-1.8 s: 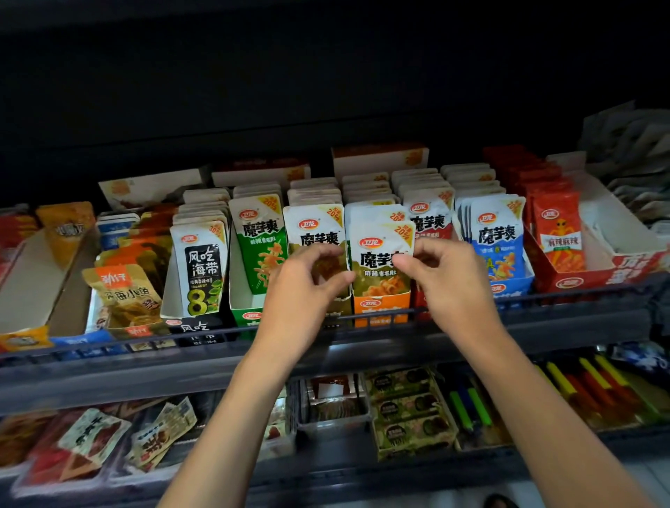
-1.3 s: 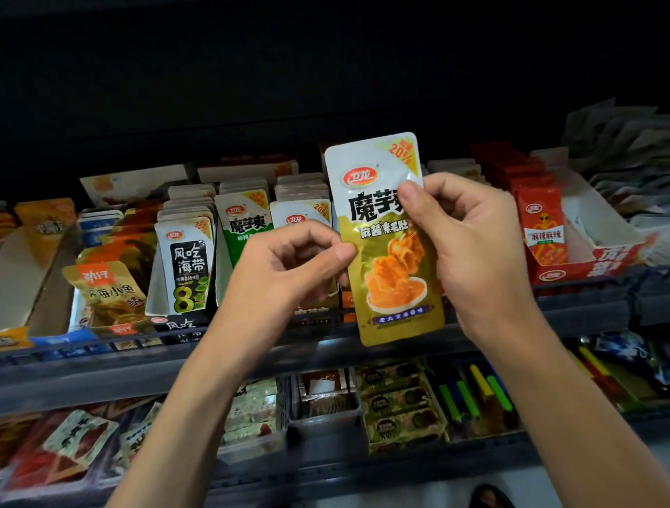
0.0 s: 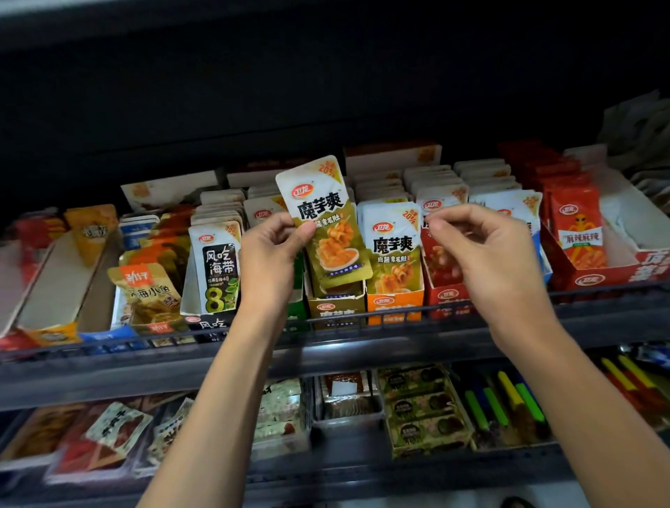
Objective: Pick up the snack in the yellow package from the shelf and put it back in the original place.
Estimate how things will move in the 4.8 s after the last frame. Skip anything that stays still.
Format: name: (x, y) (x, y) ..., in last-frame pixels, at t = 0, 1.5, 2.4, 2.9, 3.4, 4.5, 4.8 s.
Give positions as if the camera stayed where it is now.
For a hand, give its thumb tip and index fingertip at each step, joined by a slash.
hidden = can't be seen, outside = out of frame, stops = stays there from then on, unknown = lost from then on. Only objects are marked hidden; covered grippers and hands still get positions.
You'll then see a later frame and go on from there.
yellow and white snack packet: (325, 222) (334, 254) (332, 255) hidden hidden hidden hidden
yellow and white snack packet: (392, 251) (391, 253) (401, 256) (314, 214) (333, 234) (329, 254) (329, 254)
left hand: (308, 226)/(314, 227) (338, 258)/(326, 230) (355, 246)/(362, 259) (295, 218)/(298, 218) (317, 229)/(317, 232) (331, 252)/(321, 236) (359, 266)/(349, 246)
right hand: (431, 223)/(424, 218) (405, 241)/(410, 232) (420, 199)/(409, 208) (419, 210)/(404, 200) (433, 228)/(421, 223) (405, 235)/(417, 210) (405, 251)/(413, 258)

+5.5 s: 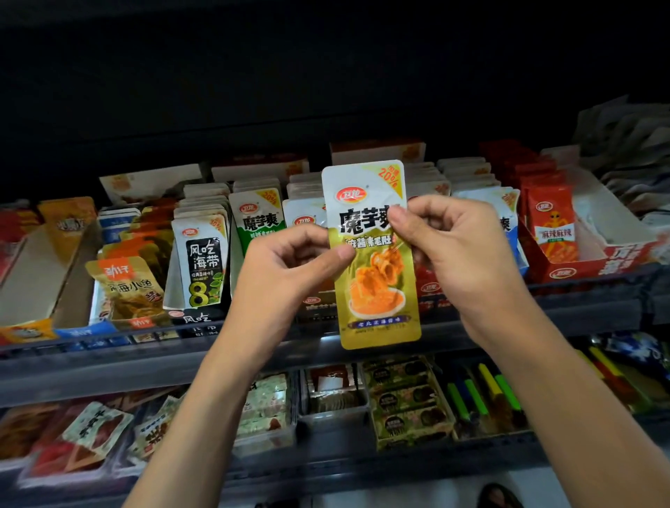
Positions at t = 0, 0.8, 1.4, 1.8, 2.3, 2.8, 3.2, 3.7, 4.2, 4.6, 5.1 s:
yellow and white snack packet: (372, 255) (309, 214) (318, 246) (318, 246) (318, 246) hidden hidden hidden hidden hidden hidden
yellow and white snack packet: hidden (374, 244) (374, 244) (374, 244) (392, 225) (378, 246) (356, 236) (308, 217) (317, 246) stops
left hand: (352, 254)/(351, 258) (292, 222)/(297, 217) (308, 259)/(278, 229) (303, 246)/(285, 212) (346, 250)/(336, 229) (356, 249)/(341, 265) (343, 245)/(343, 247) (300, 225)/(298, 233) (314, 258)/(282, 236) (311, 249)/(297, 236) (342, 275)/(339, 273)
right hand: (390, 210)/(383, 228) (409, 225)/(399, 215) (383, 234)/(394, 188) (382, 229)/(390, 198) (413, 209)/(410, 218) (397, 206)/(394, 226) (375, 212)/(367, 221) (379, 217)/(373, 190) (395, 231)/(386, 217) (380, 230)/(395, 181) (383, 238)/(384, 234)

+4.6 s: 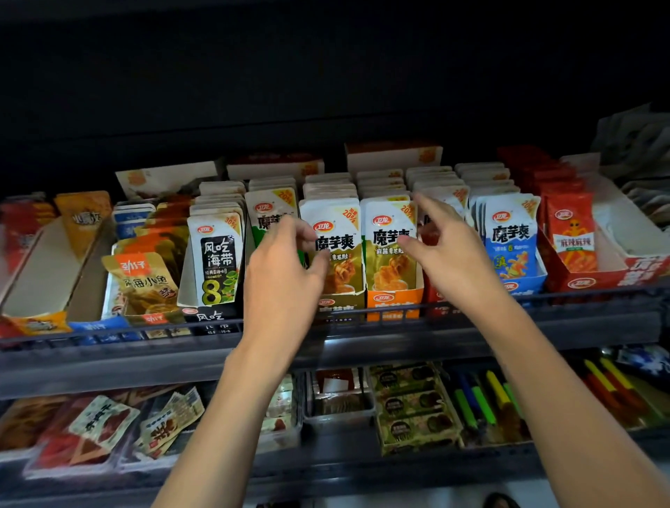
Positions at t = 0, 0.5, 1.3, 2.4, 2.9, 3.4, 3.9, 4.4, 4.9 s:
yellow and white snack packet: (392, 248) (387, 249) (386, 253) (335, 244) stops
green and white snack packet: hidden hidden hidden (389, 247) (389, 247) (389, 247) (390, 251) (393, 232) (354, 259)
left hand: (328, 251)/(315, 238) (360, 278)/(357, 275) (364, 244)/(353, 268) (324, 246)/(315, 247) (324, 265)/(298, 236) (328, 258)/(326, 252) (332, 262)/(333, 256) (370, 258)/(369, 248) (341, 247)/(344, 241)
right hand: (398, 234)/(414, 185) (400, 241)/(401, 238) (416, 196)/(414, 228) (436, 209)/(424, 210) (418, 232)/(411, 222) (398, 230)/(412, 192) (399, 232)/(402, 236) (414, 174)/(401, 196) (363, 213)/(358, 237)

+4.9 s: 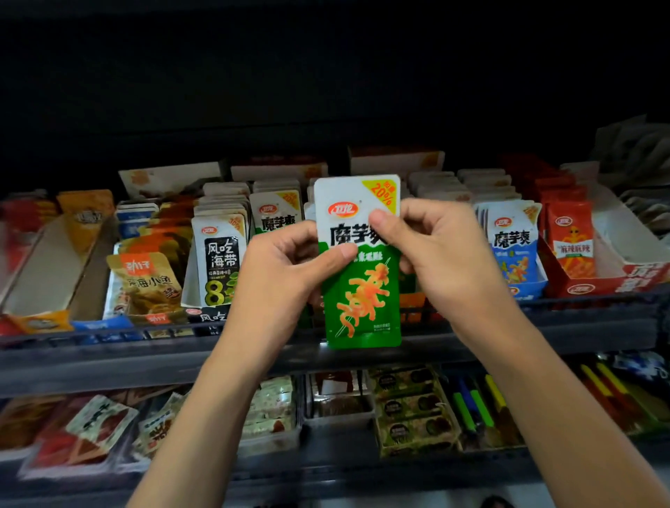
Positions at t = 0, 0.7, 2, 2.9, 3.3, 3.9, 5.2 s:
green and white snack packet: (360, 262) (257, 212) (283, 243) (279, 244) (279, 244) (279, 244) hidden
green and white snack packet: hidden (390, 247) (390, 247) (390, 247) (395, 254) (392, 270) (278, 242)
left hand: (347, 250)/(350, 244) (244, 192)/(245, 189) (254, 240)/(264, 219) (373, 292)/(378, 270) (375, 293)/(382, 282) (377, 259)/(376, 267) (267, 216)/(265, 219)
right hand: (370, 217)/(365, 241) (396, 204)/(384, 199) (403, 225)/(396, 216) (396, 233)/(407, 194) (399, 236)/(410, 250) (405, 229)/(398, 238) (390, 217)/(374, 210)

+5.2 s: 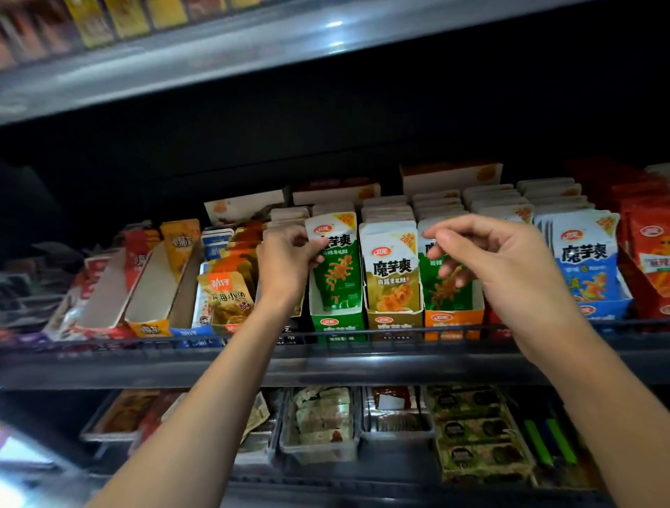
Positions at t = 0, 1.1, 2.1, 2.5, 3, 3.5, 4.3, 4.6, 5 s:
green and white snack packet: (445, 267) (445, 267) (449, 276) (453, 273) (453, 301) (333, 251) (337, 268) stops
left hand: (326, 238)/(324, 241) (415, 285)/(415, 269) (434, 314)/(436, 295) (448, 279)/(439, 275) (445, 309)/(449, 301) (315, 226)/(310, 242) (322, 251)/(304, 235) (323, 257)/(289, 230) (410, 264)/(409, 250)
right hand: (441, 238)/(425, 232) (456, 236)/(452, 195) (458, 235)/(460, 237) (468, 195)/(466, 205) (460, 205)/(466, 208) (447, 183)/(427, 207) (506, 176)/(478, 196) (508, 183)/(481, 203) (486, 217)/(473, 209)

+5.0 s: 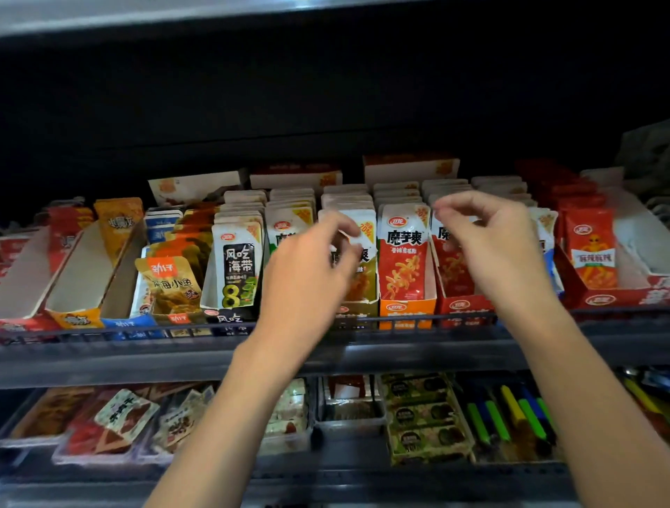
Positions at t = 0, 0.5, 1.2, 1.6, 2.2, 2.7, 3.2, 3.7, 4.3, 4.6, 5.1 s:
red and white snack packet: (403, 252) (403, 252) (403, 261) (436, 243) (460, 272) (512, 210) (467, 255) (453, 247) hidden hidden hidden
left hand: (367, 252)/(366, 238) (390, 301)/(389, 292) (387, 299)/(391, 287) (420, 261)/(408, 254) (445, 280)/(428, 291) (427, 286)/(417, 257) (444, 312)/(448, 271) (444, 317)/(452, 279) (386, 288)/(388, 272) (389, 301)/(391, 287) (386, 286)/(382, 269)
right hand: (442, 208)/(431, 199) (406, 236)/(409, 192) (404, 237)/(412, 221) (442, 196)/(452, 181) (472, 198)/(470, 200) (542, 179)/(532, 189) (475, 232)/(484, 192) (469, 256)/(467, 199) (422, 237)/(422, 196) (409, 243)/(410, 200) (429, 225)/(427, 226)

